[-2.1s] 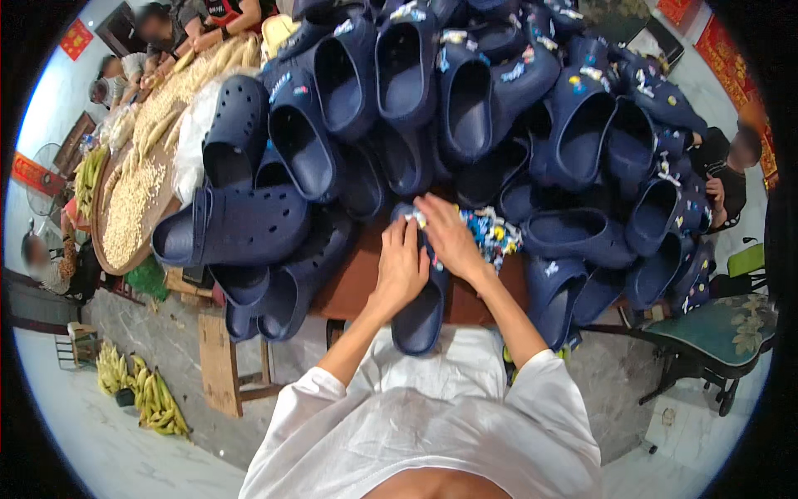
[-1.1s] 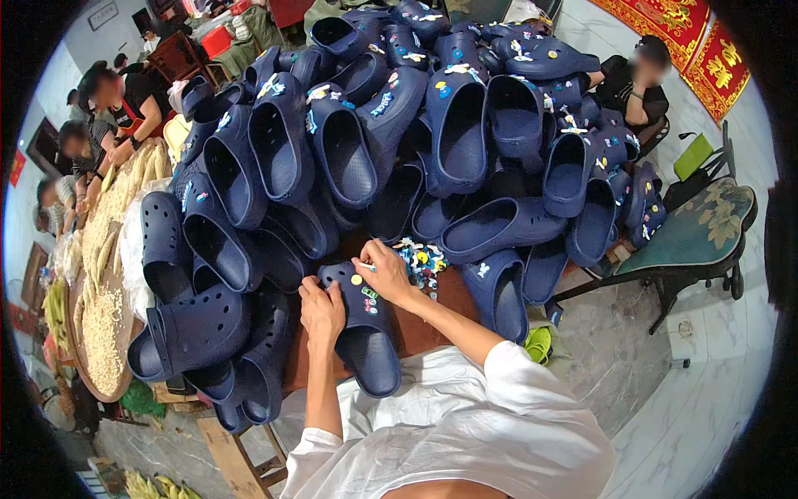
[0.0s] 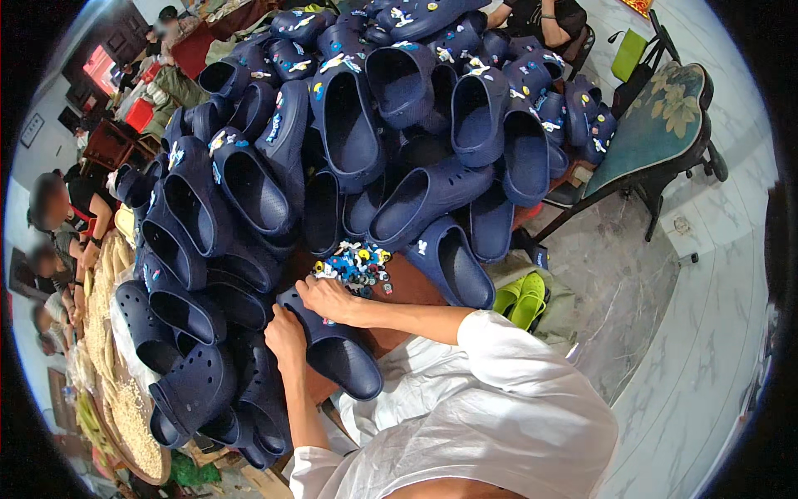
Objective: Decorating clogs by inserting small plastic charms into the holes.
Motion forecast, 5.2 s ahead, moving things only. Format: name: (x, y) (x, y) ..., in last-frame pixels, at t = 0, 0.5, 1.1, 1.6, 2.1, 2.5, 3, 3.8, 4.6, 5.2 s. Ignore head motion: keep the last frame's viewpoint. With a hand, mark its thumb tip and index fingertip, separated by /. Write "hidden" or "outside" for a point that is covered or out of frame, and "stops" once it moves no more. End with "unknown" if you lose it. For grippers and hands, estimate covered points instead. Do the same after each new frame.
left hand: (286, 308)/(281, 313) (286, 316)/(281, 318) (287, 313)/(283, 309) (349, 259)/(342, 258) (310, 297)/(304, 279) (310, 329)/(287, 323) (303, 327)/(303, 339) (296, 325)/(301, 335) stops
right hand: (305, 296)/(309, 287) (302, 308)/(315, 282) (323, 301)/(328, 288) (332, 323)/(340, 287) (335, 317)/(344, 296) (312, 306)/(327, 281) (312, 292)/(321, 278) (332, 271)/(336, 268) (327, 300)/(340, 288) (329, 301)/(331, 292)

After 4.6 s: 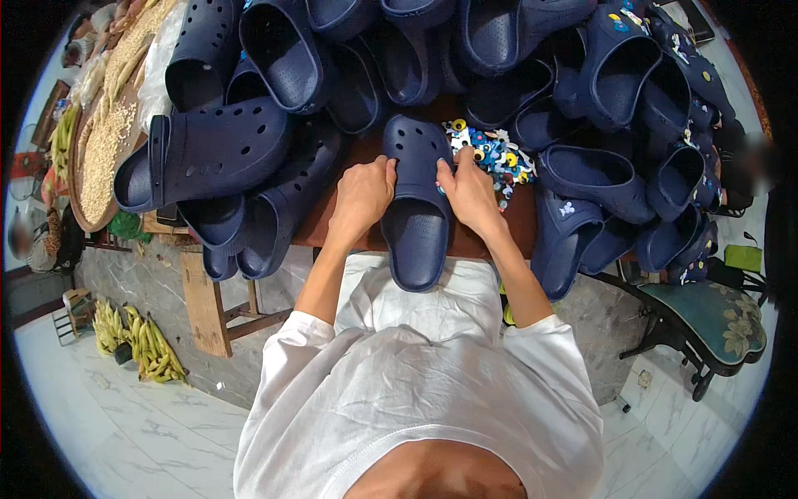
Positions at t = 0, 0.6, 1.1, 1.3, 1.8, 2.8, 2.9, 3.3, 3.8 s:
navy clog with green letter charm: (415, 202) (416, 201) (410, 208) (410, 207) (410, 209) (405, 204) (406, 203) (405, 209) (397, 201)
left hand: (394, 160)/(383, 172) (390, 159)/(382, 172) (415, 171)/(416, 166) (412, 171)/(416, 165) (407, 174)/(409, 165) (390, 174)/(384, 162) (391, 180)/(383, 167) (384, 188)/(379, 172) (362, 200)/(363, 170)
right hand: (440, 163)/(458, 163) (442, 166)/(451, 161) (427, 170)/(439, 173) (431, 159)/(441, 173) (425, 185)/(450, 173) (493, 165)/(487, 160) (495, 165)/(490, 159) (414, 231)/(437, 190) (412, 236)/(434, 192)

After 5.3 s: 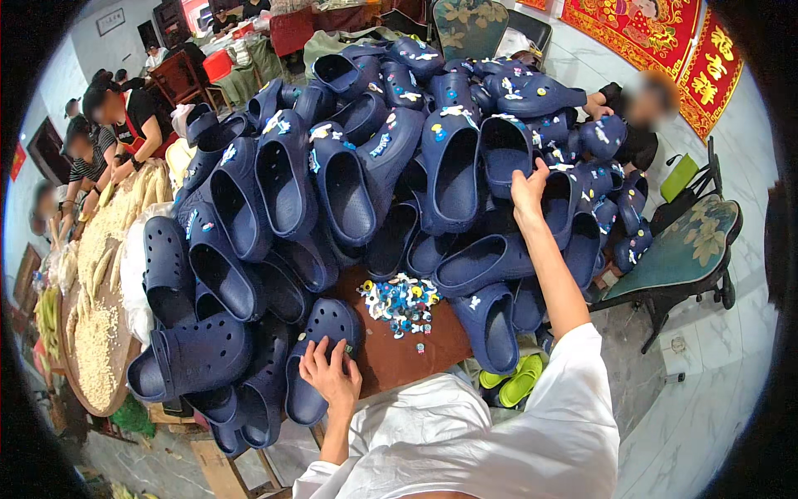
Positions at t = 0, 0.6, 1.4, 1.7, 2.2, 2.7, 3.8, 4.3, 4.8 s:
navy clog with green letter charm: (323, 358) (320, 362) (317, 369) (292, 382) (316, 373) (405, 340) (510, 186) (493, 203) (493, 203)
navy clog with heart charm: (507, 152) (514, 174) (381, 369) (349, 380) (335, 374) (335, 374) (338, 369) stops
white cartoon charm: (509, 119) (509, 119) (509, 119) (509, 119) (509, 119) (509, 119) (509, 119) (509, 119) (331, 311)
left hand: (345, 359)/(342, 343) (340, 363)/(338, 347) (286, 383)/(287, 363) (266, 401)/(262, 380) (280, 395)/(276, 376) (371, 357)/(371, 339) (325, 373)/(325, 359) (332, 348)/(318, 333) (351, 335)/(328, 315)
right hand: (512, 170)/(536, 161) (532, 235)/(551, 206) (459, 400)/(459, 374) (422, 399)/(424, 375) (390, 397)/(392, 371) (409, 420)/(419, 369) (543, 202)/(538, 200) (526, 242)/(542, 226) (357, 313)/(346, 298)

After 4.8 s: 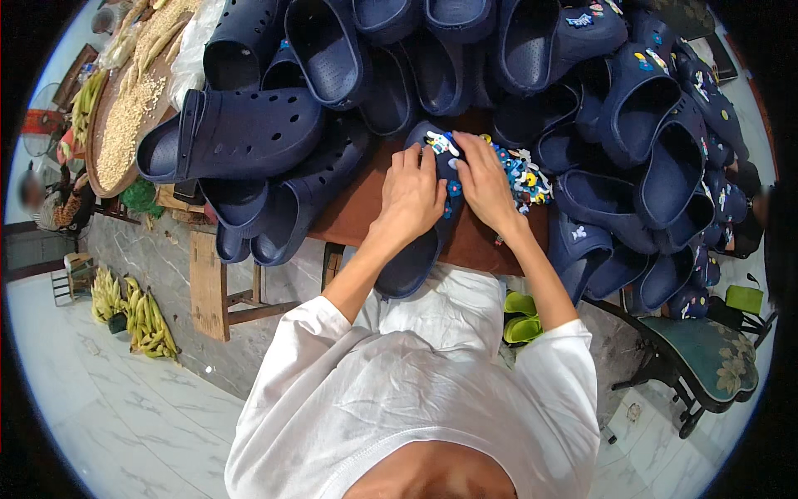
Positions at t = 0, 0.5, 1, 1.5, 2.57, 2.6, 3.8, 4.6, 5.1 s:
left hand: (438, 182)/(424, 147) (433, 178)/(424, 149) (421, 175)/(423, 158) (418, 165)/(409, 160) (403, 151)/(405, 148) (403, 151)/(405, 147) (418, 184)/(414, 167) (411, 181)/(413, 171) (410, 184)/(417, 179)
right hand: (459, 162)/(456, 139) (436, 161)/(427, 137) (428, 161)/(434, 151) (439, 144)/(452, 134) (491, 147)/(507, 146) (495, 150)/(510, 145) (441, 186)/(462, 184) (468, 200)/(477, 182) (439, 220)/(447, 207)

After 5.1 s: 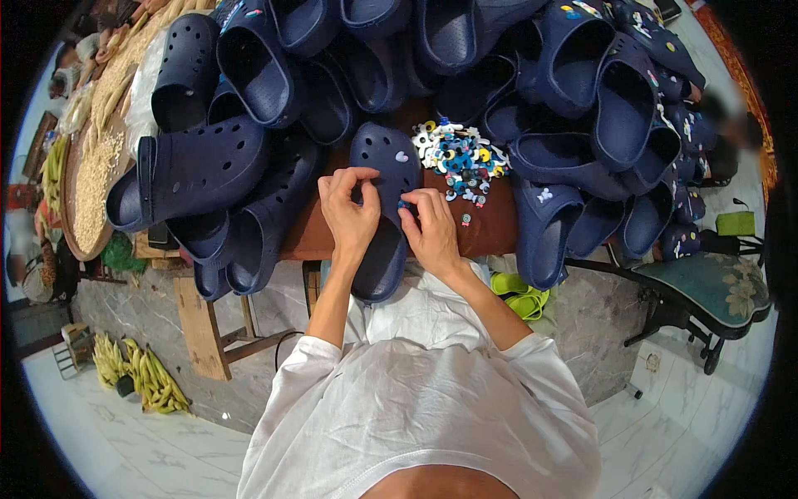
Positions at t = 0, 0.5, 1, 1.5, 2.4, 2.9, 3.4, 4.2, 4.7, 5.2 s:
left hand: (368, 181)/(373, 175) (368, 177)/(370, 168) (354, 168)/(360, 164) (362, 173)/(357, 167) (383, 159)/(376, 156) (356, 187)/(360, 181) (353, 192)/(363, 184) (352, 191)/(361, 183) (360, 221)/(350, 194) (357, 231)/(349, 203)
right hand: (404, 212)/(409, 197) (396, 209)/(410, 199) (418, 193)/(422, 192) (397, 170)/(407, 153) (384, 177)/(380, 149) (419, 151)/(430, 135) (409, 158)/(417, 150) (409, 172)/(406, 161) (400, 243)/(412, 196) (405, 241)/(410, 199)

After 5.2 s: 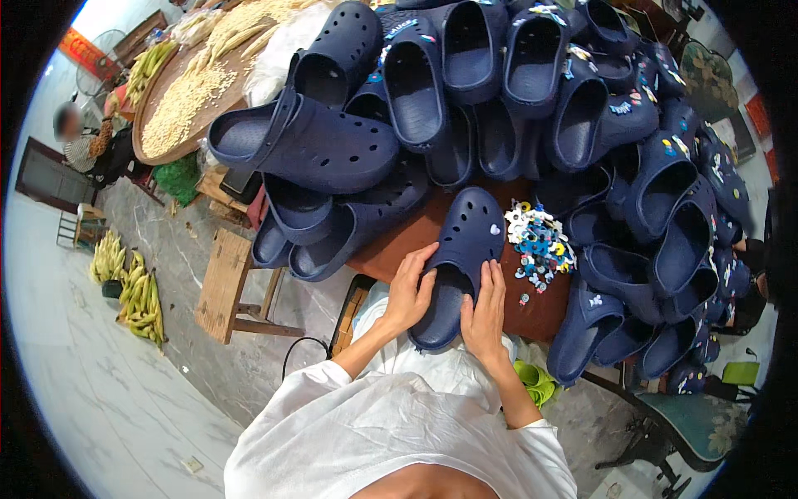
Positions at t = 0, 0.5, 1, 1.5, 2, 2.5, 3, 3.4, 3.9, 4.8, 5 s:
navy clog with heart charm: (459, 266) (462, 259) (499, 263) (643, 195) (635, 131) (632, 120) (634, 119) (633, 130) stops
plain navy clog with strap: (308, 143) (308, 143) (308, 143) (308, 143) (308, 143) (308, 143) (308, 143) (308, 143) (302, 154) (451, 278) (445, 266)
left hand: (431, 272)/(435, 245) (420, 258)/(427, 234) (451, 263)/(458, 236) (482, 284)/(495, 272) (473, 312)/(485, 300) (474, 313)/(487, 302) (401, 261)/(416, 247) (273, 180)/(265, 156) (287, 162)/(273, 152) (437, 307)/(420, 290) (448, 304)/(425, 275)
right hand: (466, 298)/(487, 264) (438, 318)/(491, 289) (441, 342)/(465, 315) (600, 266)/(607, 247) (643, 164)/(622, 166) (631, 156)/(633, 153) (621, 159)/(640, 165) (608, 200)/(626, 192) (515, 292)/(515, 281) (527, 279)/(509, 267) (504, 265)/(500, 252)

